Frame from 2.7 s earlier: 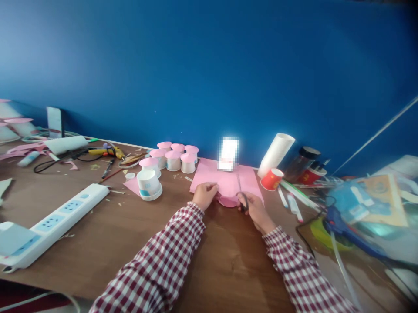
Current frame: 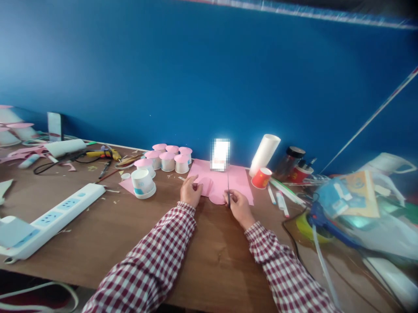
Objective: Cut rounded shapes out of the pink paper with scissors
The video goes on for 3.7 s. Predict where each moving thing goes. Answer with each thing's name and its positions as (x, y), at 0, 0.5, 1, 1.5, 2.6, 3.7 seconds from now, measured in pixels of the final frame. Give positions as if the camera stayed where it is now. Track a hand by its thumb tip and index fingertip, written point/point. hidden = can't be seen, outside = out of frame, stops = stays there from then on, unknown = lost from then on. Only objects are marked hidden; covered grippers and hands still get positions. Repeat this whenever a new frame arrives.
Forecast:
scissors: (229, 192) (229, 193) (226, 192) (228, 192) (218, 197) (218, 197)
rounded pink paper piece: (204, 185) (205, 188) (209, 186) (210, 178) (208, 175) (211, 179)
left hand: (201, 185)/(199, 176) (200, 186)/(202, 184) (204, 184)/(207, 182) (208, 180)/(206, 180) (204, 176)/(202, 179) (209, 178)/(206, 182)
right hand: (223, 195)/(224, 193) (223, 195)/(223, 193) (222, 195)/(223, 193) (223, 195)/(224, 192) (215, 204)/(215, 199) (215, 203)/(214, 199)

